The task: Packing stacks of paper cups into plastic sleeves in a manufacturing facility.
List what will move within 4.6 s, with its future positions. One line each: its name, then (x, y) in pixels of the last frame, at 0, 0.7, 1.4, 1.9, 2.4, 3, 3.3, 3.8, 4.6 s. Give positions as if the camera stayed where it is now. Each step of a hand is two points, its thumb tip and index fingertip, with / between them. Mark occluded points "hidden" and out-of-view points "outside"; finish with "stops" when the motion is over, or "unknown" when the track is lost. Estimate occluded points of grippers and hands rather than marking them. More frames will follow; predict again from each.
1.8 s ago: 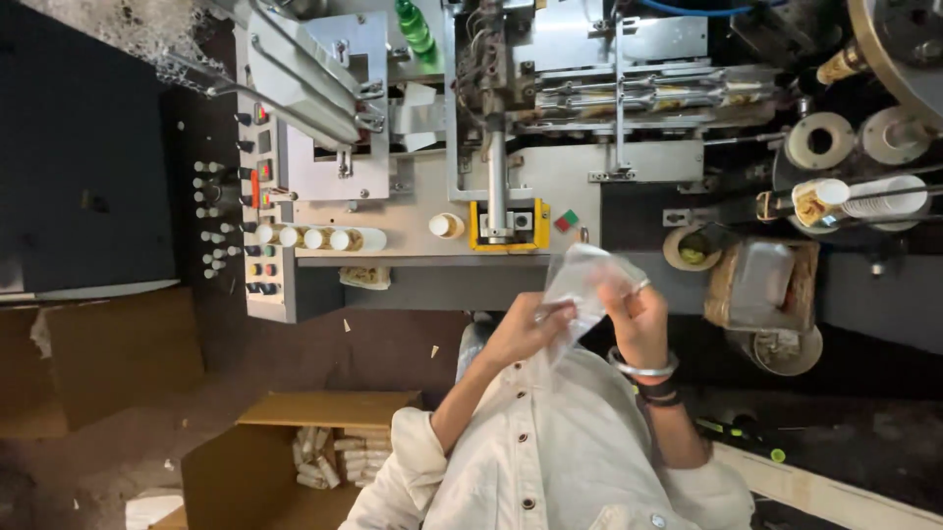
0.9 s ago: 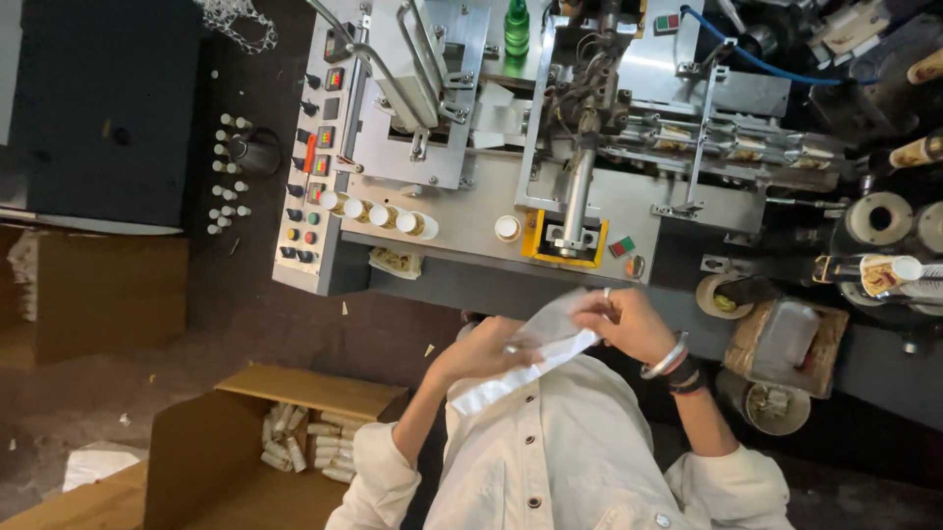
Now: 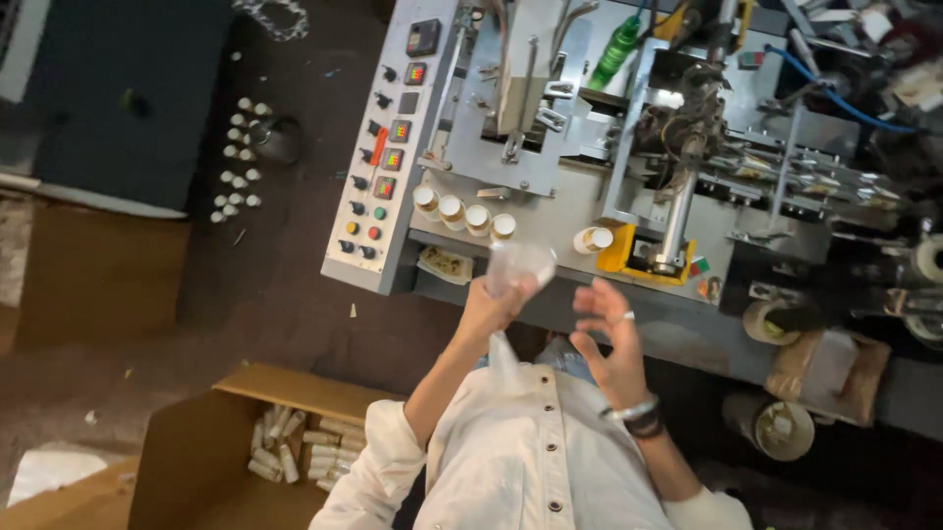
bundle of clear plastic sleeves: (513, 287) (517, 299) (491, 315) (509, 343) (491, 267) (462, 302) (439, 321) (394, 401) (521, 277)
stack of paper cups: (501, 230) (501, 230) (501, 230) (501, 230) (506, 225) (466, 381) (470, 373) (315, 517) hidden
left hand: (523, 287)/(526, 295) (527, 293)/(539, 297) (502, 313)/(499, 321) (502, 357)/(506, 350) (490, 239)/(493, 240) (475, 311)/(480, 314) (453, 320)/(464, 323) (398, 411)/(378, 392) (502, 295)/(486, 280)
right hand: (569, 332)/(590, 283) (613, 310)/(590, 311) (555, 315)/(545, 322) (506, 364)/(501, 366) (518, 220)/(510, 206) (491, 318)/(483, 326) (465, 321)/(468, 321) (472, 325)/(469, 326) (540, 271)/(536, 265)

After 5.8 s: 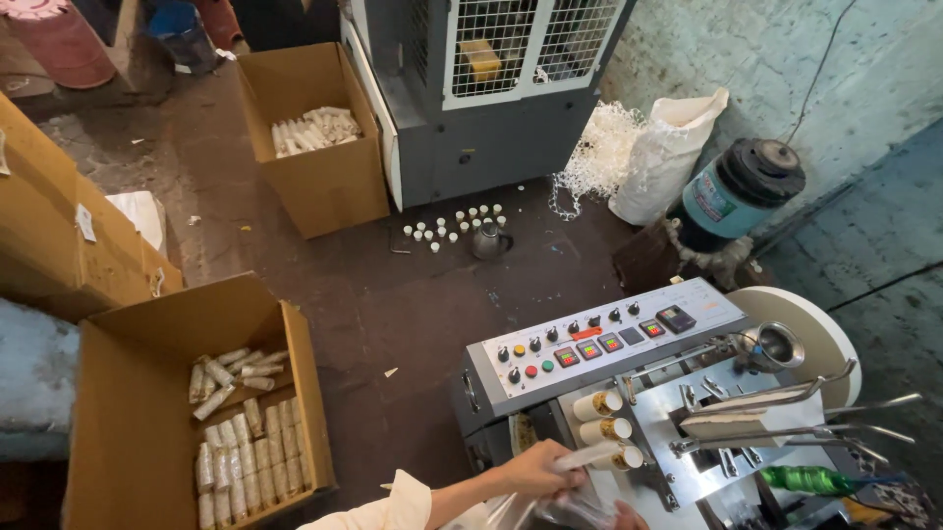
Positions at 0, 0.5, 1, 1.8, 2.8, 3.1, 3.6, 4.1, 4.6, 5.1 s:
bundle of clear plastic sleeves: (572, 462) (570, 470) (570, 519) (561, 447) (525, 437) (391, 424) (575, 460) (588, 459) (595, 463) (597, 486)
stack of paper cups: (617, 458) (617, 458) (617, 458) (611, 445) (500, 494) (295, 456) hidden hidden hidden hidden
left hand: (580, 480)/(578, 485) (581, 502)/(581, 501) outside (583, 437)/(579, 435) (524, 463)/(527, 460) (380, 436)/(381, 425) (568, 476)/(570, 456) (592, 478)/(587, 478) (605, 486)/(603, 485) (592, 497)/(590, 493)

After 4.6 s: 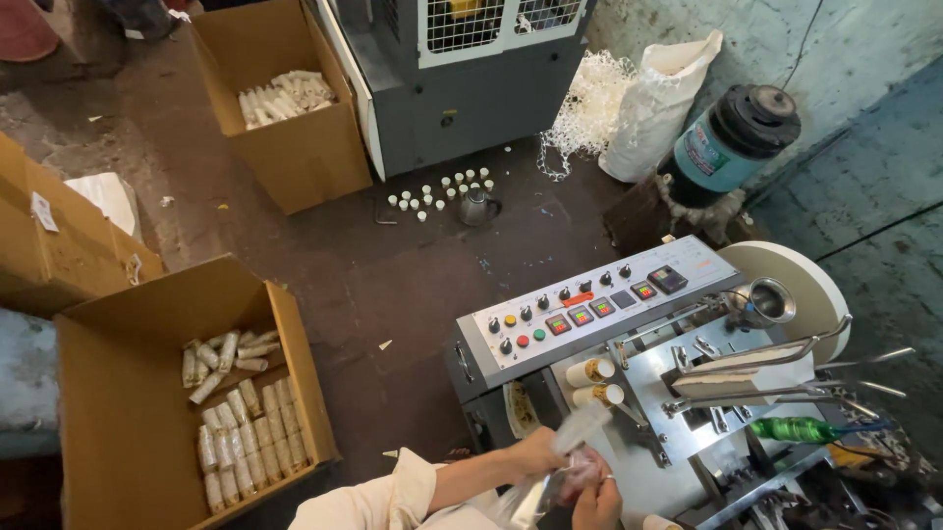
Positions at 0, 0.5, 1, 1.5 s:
bundle of clear plastic sleeves: (567, 442) (569, 463) (556, 392) (536, 386)
stack of paper cups: (597, 396) (597, 396) (597, 396) (574, 393)
left hand: (575, 465)/(573, 463) (561, 476)/(560, 471) (578, 418)/(579, 419) (554, 383)/(550, 380)
right hand: (592, 473)/(588, 453) (579, 490)/(564, 479) (609, 427)/(604, 423) (582, 389)/(587, 382)

